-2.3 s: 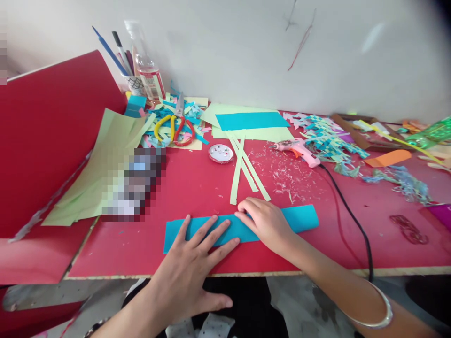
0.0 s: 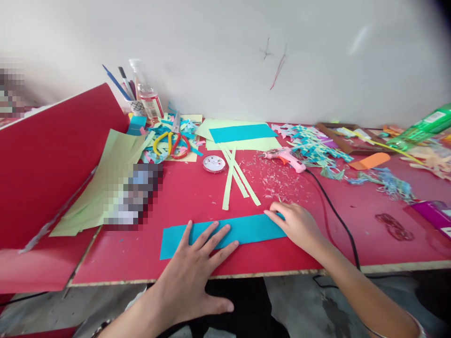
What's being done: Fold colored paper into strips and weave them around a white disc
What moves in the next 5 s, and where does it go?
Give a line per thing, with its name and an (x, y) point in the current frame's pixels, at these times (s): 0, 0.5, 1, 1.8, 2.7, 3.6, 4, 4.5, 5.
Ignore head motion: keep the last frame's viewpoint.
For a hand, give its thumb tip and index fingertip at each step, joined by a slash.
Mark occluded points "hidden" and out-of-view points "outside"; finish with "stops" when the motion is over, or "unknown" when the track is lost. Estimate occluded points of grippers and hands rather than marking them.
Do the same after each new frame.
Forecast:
folded turquoise paper strip: (230, 232) (232, 231) (230, 231) (228, 230) (216, 226) stops
left hand: (232, 310)/(240, 243) (228, 302)/(240, 245) unknown
right hand: (267, 212)/(274, 219) (266, 209)/(275, 215) (259, 246)/(249, 227) (280, 231)/(273, 207) (264, 216)/(266, 220) (265, 216)/(265, 219) stops

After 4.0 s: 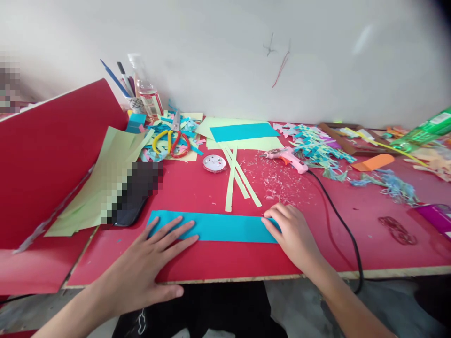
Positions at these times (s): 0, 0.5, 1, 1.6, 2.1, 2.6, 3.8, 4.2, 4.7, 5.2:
folded turquoise paper strip: (217, 227) (218, 228) (218, 227) (219, 228) (217, 227) hidden (219, 228) (219, 239) (222, 271) (182, 282)
left hand: (179, 289)/(196, 239) (149, 287)/(160, 240) (165, 287)/(172, 240) (169, 283)/(174, 238) unknown
right hand: (265, 218)/(266, 221) (265, 218)/(267, 221) (265, 217)/(266, 218) (181, 283)/(184, 240) (262, 262)/(247, 243) (305, 257)/(293, 242) (237, 243)/(227, 221) (234, 281)/(225, 239) (249, 263)/(253, 273) (227, 255)/(245, 267)

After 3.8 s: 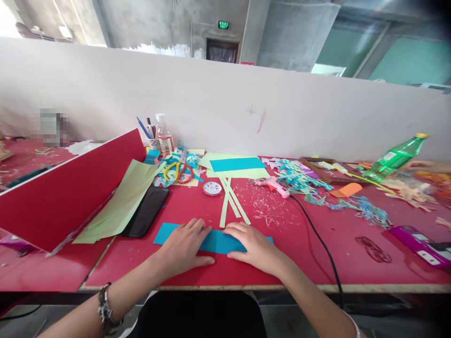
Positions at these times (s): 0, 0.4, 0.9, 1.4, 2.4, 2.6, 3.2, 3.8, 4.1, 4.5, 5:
folded turquoise paper strip: (215, 241) (215, 250) (215, 271) (185, 270) (222, 240) (229, 249) (229, 240) (225, 259) (218, 259) (207, 257) (195, 248)
left hand: (211, 257)/(211, 229) (206, 260)/(210, 245) (215, 271)/(215, 268) (209, 249)/(200, 258) (172, 217)/(171, 224) (190, 219)/(189, 227) (200, 203)/(197, 215) (210, 203)/(208, 213) (214, 206)/(210, 219) (215, 212)/(209, 227) (219, 224)/(211, 233)
right hand: (229, 254)/(222, 234) (226, 289)/(219, 250) (237, 264)/(241, 277) (219, 250)/(231, 262) (227, 233)/(223, 233) (208, 231)/(207, 238) (223, 206)/(223, 213) (224, 200)/(221, 204) (225, 196)/(221, 192) (232, 191)/(231, 194) (249, 213)/(249, 222)

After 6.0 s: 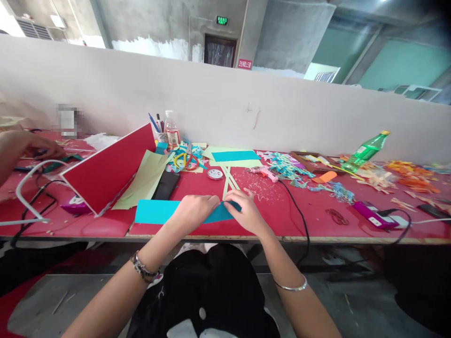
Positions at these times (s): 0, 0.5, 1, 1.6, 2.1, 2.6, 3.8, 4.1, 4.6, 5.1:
folded turquoise paper strip: (190, 211) (190, 216) (211, 215) (210, 215) (215, 214) (214, 216) (222, 217) (210, 214) (196, 209) (193, 204)
left hand: (217, 204)/(210, 208) (212, 206)/(207, 210) (208, 207)/(208, 207) (210, 242)/(220, 222) (192, 244)/(199, 221) (166, 240)/(176, 221) (200, 204)/(194, 210) (196, 201)/(193, 206) (177, 198)/(175, 202) (203, 196)/(197, 203)
right hand: (227, 203)/(225, 206) (223, 204)/(224, 211) (237, 207)/(237, 211) (236, 208)/(237, 212) (209, 242)/(204, 218) (260, 235)/(251, 226) (206, 205)/(209, 210) (219, 206)/(218, 209) (250, 189)/(246, 191) (214, 199)/(214, 206)

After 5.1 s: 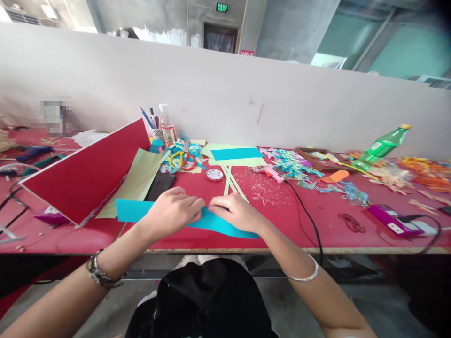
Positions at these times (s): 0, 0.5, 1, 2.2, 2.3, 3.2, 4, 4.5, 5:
folded turquoise paper strip: (187, 215) (236, 217) (218, 225) (230, 210) (241, 196) (207, 223) (198, 219) (201, 226) (211, 226)
left hand: (198, 205)/(191, 212) (169, 197)/(173, 189) (215, 214)/(207, 223) (167, 187)/(160, 194) (160, 181)/(154, 187) (216, 189)/(197, 200) (208, 173)/(191, 185) (210, 172)/(215, 165) (220, 169)/(217, 180)
right hand: (211, 209)/(212, 216) (243, 209)/(242, 216) (227, 213)/(227, 220) (246, 202)/(247, 212) (253, 195)/(254, 205) (210, 176)/(220, 169) (219, 169)/(217, 168) (224, 172)/(219, 171) (227, 170)/(222, 174)

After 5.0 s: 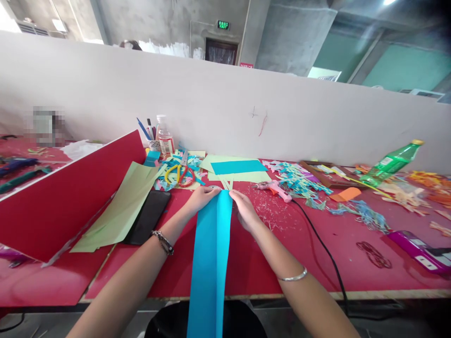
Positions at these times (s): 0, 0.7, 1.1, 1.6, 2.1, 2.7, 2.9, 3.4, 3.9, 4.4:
folded turquoise paper strip: (211, 261) (206, 262) (215, 261) (220, 261) (231, 253) (218, 249) (225, 240) (222, 238) (226, 237) (222, 232)
left hand: (222, 190)/(218, 201) (216, 190)/(209, 200) (210, 184)/(214, 191) (214, 200)/(209, 206) (213, 190)/(201, 198) (207, 184)/(197, 194) (202, 180)/(195, 192) (217, 195)/(214, 202) (209, 193)/(203, 203) (198, 188)/(199, 194)
right hand: (229, 191)/(224, 195) (225, 197)/(226, 205) (236, 190)/(234, 198) (221, 198)/(227, 204) (232, 194)/(234, 204) (233, 192)/(241, 203) (236, 191)/(240, 202) (230, 194)/(228, 198) (231, 197)/(239, 211) (239, 196)/(244, 210)

